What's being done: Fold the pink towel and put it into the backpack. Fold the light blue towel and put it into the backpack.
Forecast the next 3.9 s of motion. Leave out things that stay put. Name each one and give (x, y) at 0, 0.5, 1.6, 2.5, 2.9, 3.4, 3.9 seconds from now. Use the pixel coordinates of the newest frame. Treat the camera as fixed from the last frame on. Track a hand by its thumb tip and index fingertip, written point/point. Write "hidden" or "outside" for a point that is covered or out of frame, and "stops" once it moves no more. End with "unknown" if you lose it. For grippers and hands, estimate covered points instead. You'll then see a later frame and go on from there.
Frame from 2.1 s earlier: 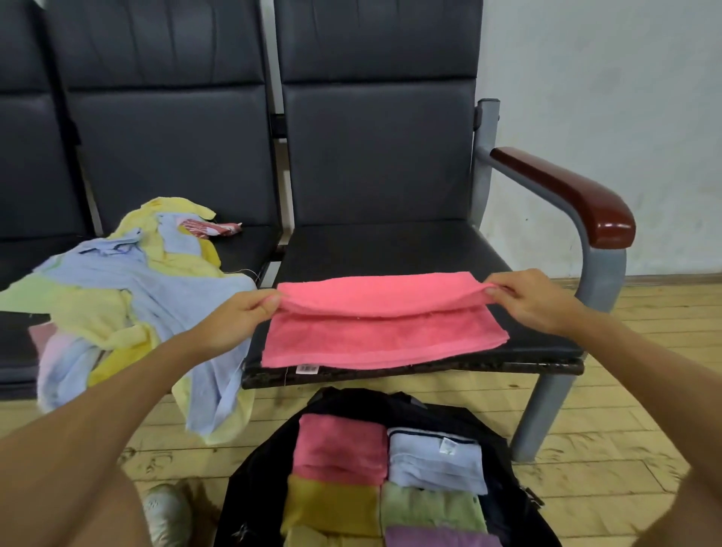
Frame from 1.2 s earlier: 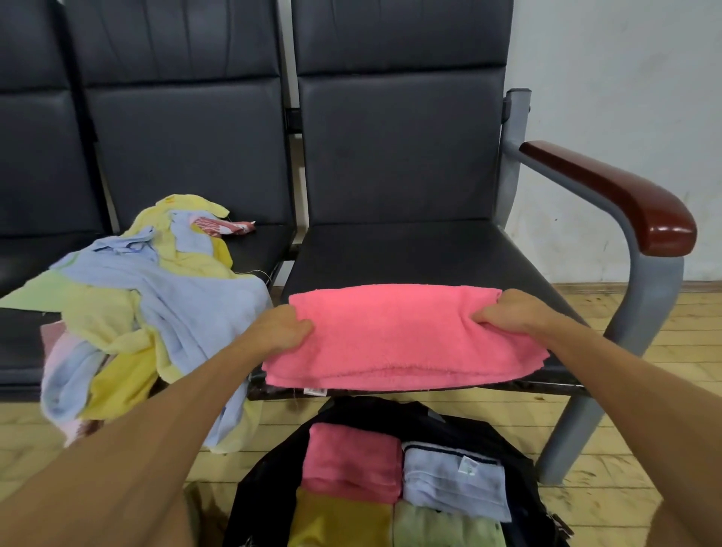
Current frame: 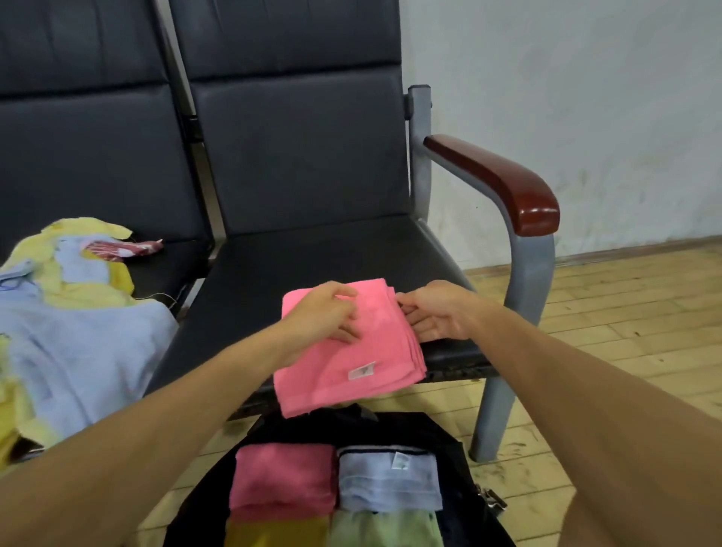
pink towel: (352, 352) (346, 346) (289, 364) (249, 446) (271, 508) (280, 541) (274, 543)
left hand: (349, 311)/(358, 302) (299, 338)/(286, 341) (240, 355)/(234, 342) (208, 457)/(228, 439) (243, 501)/(241, 469) outside/(239, 534) (236, 533)/(226, 507)
right hand: (391, 299)/(396, 318) (365, 310)/(379, 318) (331, 354)/(333, 331) (303, 414)/(307, 417) (310, 507)/(319, 488) (327, 530)/(335, 522) (324, 526)/(334, 515)

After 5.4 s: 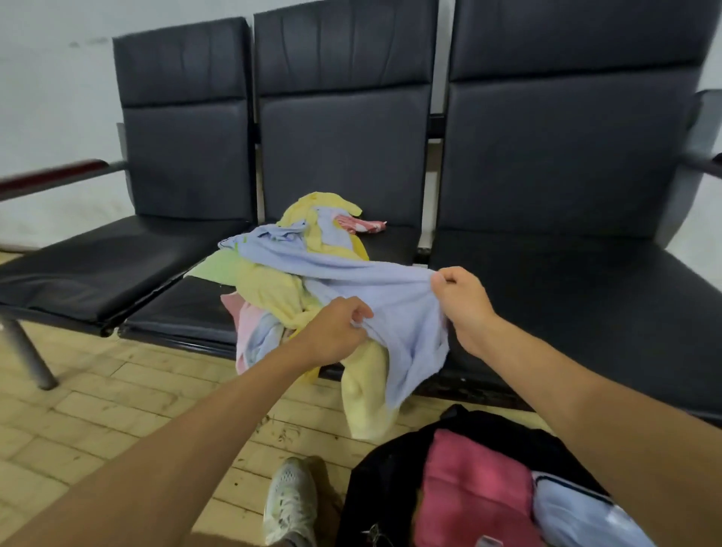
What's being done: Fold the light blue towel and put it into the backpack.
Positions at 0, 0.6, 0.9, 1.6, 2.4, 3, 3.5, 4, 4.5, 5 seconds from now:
light blue striped towel: (367, 288) (472, 321) (489, 333) (482, 343) (483, 353) (506, 374) (501, 413) (525, 411) (515, 391) (510, 405)
left hand: (361, 327)/(369, 312) (488, 359)/(496, 330) (515, 345)/(515, 351) (524, 393)/(532, 393) (487, 353)/(479, 365) (496, 305)/(510, 307) (493, 332)/(481, 334) (448, 357)/(460, 353) (428, 335)/(411, 362) (417, 301)/(429, 326)
right hand: (435, 275)/(428, 280) (612, 303)/(612, 312) (609, 369)/(597, 371) (589, 366)/(600, 367) (591, 375)/(566, 352) (633, 334)/(644, 343) (611, 372)/(589, 391) (698, 377)/(670, 363) (718, 354)/(706, 344) outside

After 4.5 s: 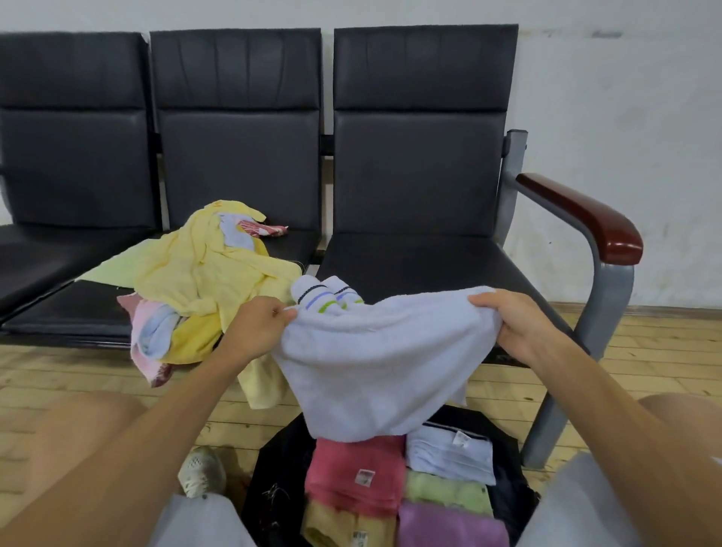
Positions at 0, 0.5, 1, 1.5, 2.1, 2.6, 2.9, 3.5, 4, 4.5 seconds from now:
light blue striped towel: (381, 355) (375, 366) (381, 356) (376, 353) (369, 361) (370, 370) (372, 365) (389, 370) (372, 364) (394, 399)
left hand: (291, 306)/(277, 326) (278, 279)/(286, 296) (270, 269)/(278, 291) (281, 277)/(287, 266) (262, 289)/(263, 294) (269, 290)/(276, 287) (280, 302)/(287, 303) (285, 324)/(287, 331) (267, 282)/(278, 298) (280, 263)/(296, 269)
right hand: (467, 299)/(466, 295) (485, 282)/(475, 278) (499, 285)/(488, 273) (494, 287)/(489, 273) (497, 282)/(489, 283) (476, 299)/(476, 293) (485, 316)/(474, 310) (493, 302)/(494, 318) (455, 307)/(443, 328) (499, 266)/(484, 276)

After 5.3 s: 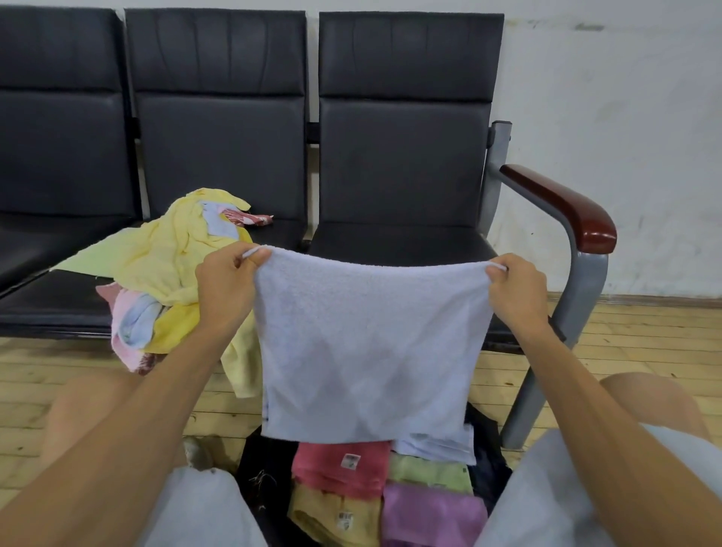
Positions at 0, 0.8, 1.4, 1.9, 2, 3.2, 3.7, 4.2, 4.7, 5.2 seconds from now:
light blue striped towel: (370, 347) (364, 339) (362, 345) (370, 333) (380, 323) (396, 291) (393, 285) (395, 284) (395, 289) (394, 292)
left hand: (262, 244)/(269, 250) (256, 248)/(262, 261) (252, 249)/(257, 248) (256, 244)/(255, 244) (264, 231)/(263, 233) (318, 252)/(319, 260) (322, 267)/(324, 273) (320, 270)/(326, 285) (324, 286)/(306, 288) (357, 239)/(353, 243)
right hand: (491, 265)/(488, 264) (484, 267)/(481, 272) (480, 272)/(484, 266) (495, 256)/(497, 255) (495, 244)/(505, 242) (480, 255)/(472, 255) (469, 274)/(461, 279) (477, 290)/(475, 297) (469, 288)/(481, 296) (436, 293)/(445, 294)

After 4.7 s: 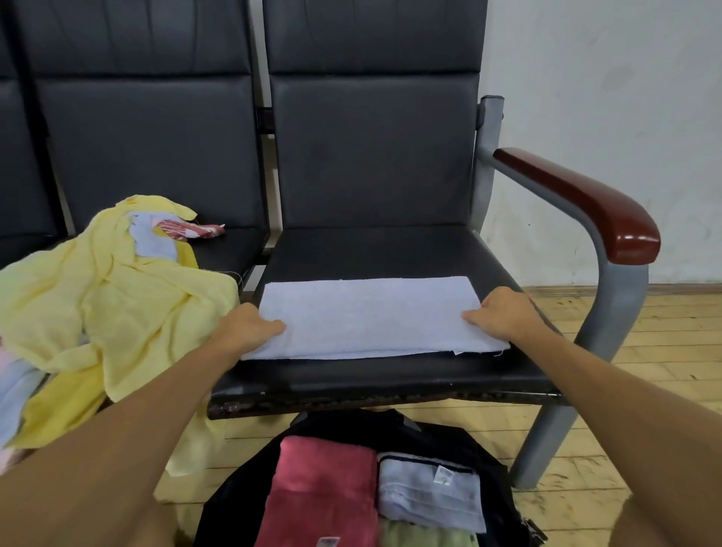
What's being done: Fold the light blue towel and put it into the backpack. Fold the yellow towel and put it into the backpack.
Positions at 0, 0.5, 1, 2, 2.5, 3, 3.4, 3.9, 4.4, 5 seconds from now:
light blue striped towel: (372, 318) (368, 329) (402, 344) (398, 326) (388, 331) (386, 321) (394, 361) (432, 485) outside outside
left hand: (280, 319)/(259, 322) (312, 262)/(308, 268) (433, 300)/(428, 308) (347, 299)/(335, 288) (347, 344)/(346, 292) (335, 315)/(327, 308) (351, 352)/(362, 360) (397, 501)/(398, 485) (393, 539)/outside (391, 536)/(377, 544)
right hand: (466, 311)/(483, 322) (424, 324)/(436, 324) (457, 314)/(453, 320) (435, 291)/(435, 281) (422, 332)/(419, 293) (421, 305)/(427, 294) (442, 351)/(426, 344) (482, 499)/(476, 489) outside (486, 536)/(487, 523)

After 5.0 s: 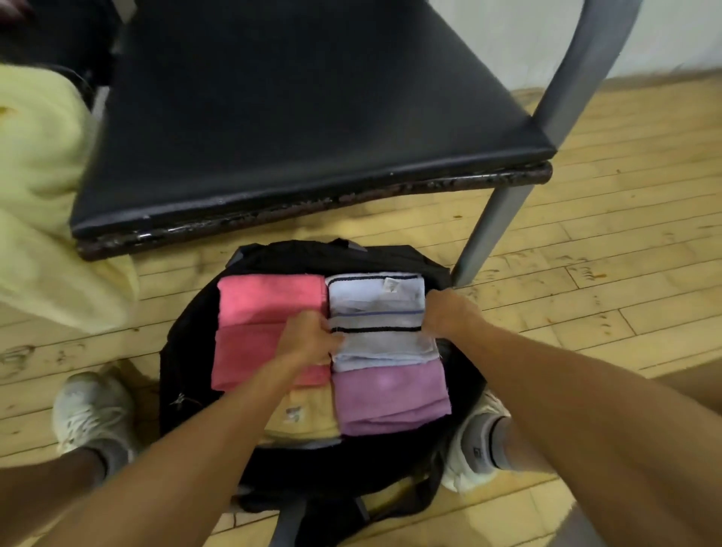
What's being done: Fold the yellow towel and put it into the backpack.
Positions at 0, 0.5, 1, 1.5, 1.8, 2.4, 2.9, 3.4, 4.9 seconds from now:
pale yellow towel: (39, 180) (39, 180) (39, 180) (8, 125) (59, 55) (194, 139) (224, 131) (219, 140) (265, 187)
left hand: (345, 338)/(333, 346) (136, 159)/(157, 179) outside outside outside (133, 137)/(130, 100) (242, 138)/(255, 147) (191, 174)/(204, 173) (68, 131)/(106, 125)
right hand: (430, 322)/(431, 313) (241, 173)/(257, 188) outside outside outside (268, 81)/(275, 100) (320, 101)/(334, 109) (243, 121)/(284, 124) (308, 97)/(309, 77)

